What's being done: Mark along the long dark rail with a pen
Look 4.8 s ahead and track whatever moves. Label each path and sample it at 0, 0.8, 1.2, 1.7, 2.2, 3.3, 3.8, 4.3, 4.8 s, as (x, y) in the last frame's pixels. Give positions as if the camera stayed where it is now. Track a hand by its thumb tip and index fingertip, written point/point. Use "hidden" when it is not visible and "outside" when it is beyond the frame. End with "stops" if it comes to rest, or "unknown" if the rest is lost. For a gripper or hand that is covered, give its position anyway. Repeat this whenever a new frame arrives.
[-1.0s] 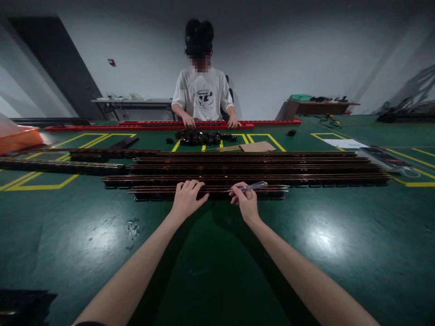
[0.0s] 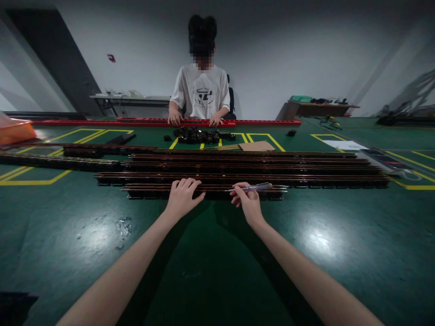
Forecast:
purple-gray pen: (256, 187) (264, 187) (263, 188) (262, 188) (264, 187) (268, 186) (263, 186) (266, 185) (276, 187)
right hand: (234, 186)/(233, 188) (244, 185)/(242, 190) (244, 186)/(242, 190) (243, 186)/(242, 191) (242, 185)/(242, 190) (245, 184)/(245, 189) (242, 185)/(242, 189) (246, 184)/(245, 189) (256, 184)/(253, 189)

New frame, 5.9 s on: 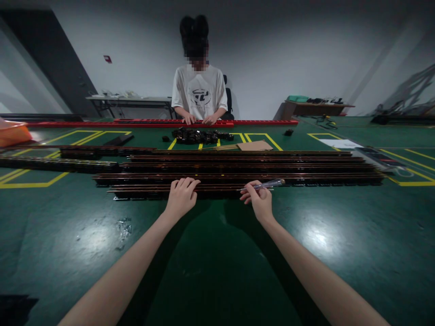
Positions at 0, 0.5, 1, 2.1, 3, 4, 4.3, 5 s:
long dark rail with copper strips: (196, 193) (193, 192) (193, 192) (192, 192) (190, 192) (185, 192) stops
left hand: (192, 190)/(200, 183) (193, 191)/(200, 183) (205, 193)/(200, 184) (204, 192)/(199, 184) (200, 191)/(198, 183) (194, 190)/(200, 183) stops

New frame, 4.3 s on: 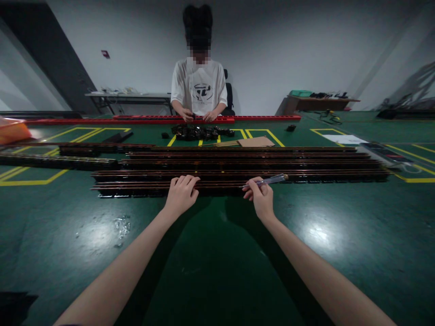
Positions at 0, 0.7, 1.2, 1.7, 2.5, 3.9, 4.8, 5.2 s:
long dark rail with copper strips: (185, 189) (184, 189) (185, 189) (184, 189) (182, 189) (171, 188) stops

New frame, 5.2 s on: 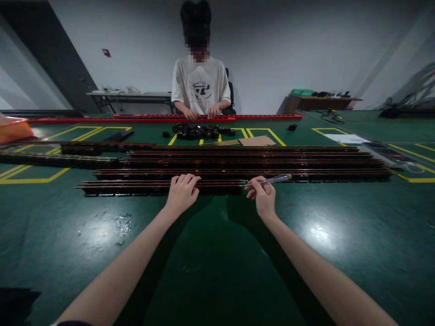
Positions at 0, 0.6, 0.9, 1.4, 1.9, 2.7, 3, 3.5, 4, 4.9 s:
purple-gray pen: (273, 180) (272, 186) (253, 195) (234, 198) (240, 192) (242, 191) (237, 195) (243, 191) (240, 192) (243, 189)
long dark rail with copper strips: (170, 187) (169, 188) (168, 187) (180, 187) (199, 189) (216, 189) (216, 189) (235, 189) (241, 188) (259, 189)
left hand: (194, 186)/(200, 179) (195, 186)/(196, 179) (196, 186)/(197, 178) (201, 193)/(209, 181) (198, 190)/(204, 180) (204, 190)/(204, 179) (201, 190)/(203, 178) stops
right hand: (252, 178)/(249, 184) (255, 177)/(250, 179) (246, 181)/(238, 178) (227, 191)/(225, 185) (247, 192)/(239, 188) (246, 194)/(241, 188) (236, 191)/(234, 188) (247, 193)/(242, 188) (244, 192)/(238, 189) (247, 192)/(242, 187)

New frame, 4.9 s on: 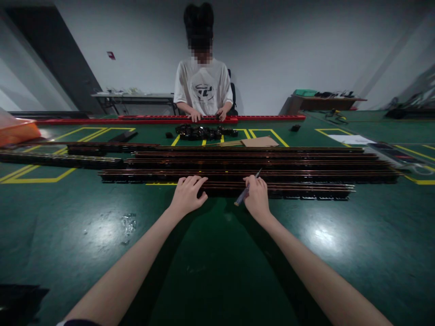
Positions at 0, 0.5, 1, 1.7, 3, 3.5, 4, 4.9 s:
purple-gray pen: (246, 190) (242, 193) (249, 189) (256, 190) (233, 184) (232, 185) (236, 183) (239, 184)
long dark rail with copper strips: (263, 190) (264, 190) (273, 190) (268, 189) (276, 190) (275, 190) stops
left hand: (204, 191)/(207, 179) (204, 191)/(206, 180) (208, 191)/(206, 181) (206, 186)/(207, 183) (200, 180)/(201, 192) (200, 180)/(201, 193) (200, 180)/(201, 193) (201, 181)/(197, 194)
right hand: (251, 193)/(245, 188) (243, 193)/(240, 189) (248, 193)/(249, 187) (240, 179)/(233, 183) (215, 180)/(217, 186) (214, 183)/(215, 186) (216, 182)/(219, 185) (220, 182)/(222, 186)

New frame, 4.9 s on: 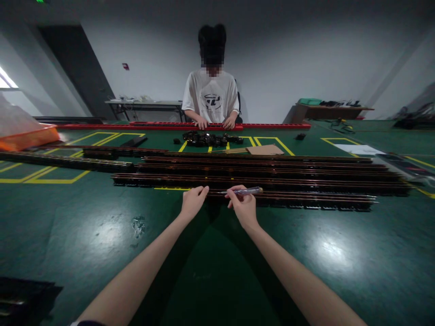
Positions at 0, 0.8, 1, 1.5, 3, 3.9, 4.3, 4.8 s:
long dark rail with copper strips: (278, 199) (272, 199) (272, 199) (272, 200) (267, 199) (263, 199) stops
left hand: (207, 187)/(203, 200) (198, 187)/(198, 200) (195, 187)/(196, 200) (196, 185)/(199, 194) (205, 194)/(212, 187) (208, 197)/(214, 188) (215, 196)/(213, 188) (213, 195)/(214, 188)
right hand: (227, 189)/(229, 193) (230, 189)/(231, 193) (231, 189)/(232, 193) stops

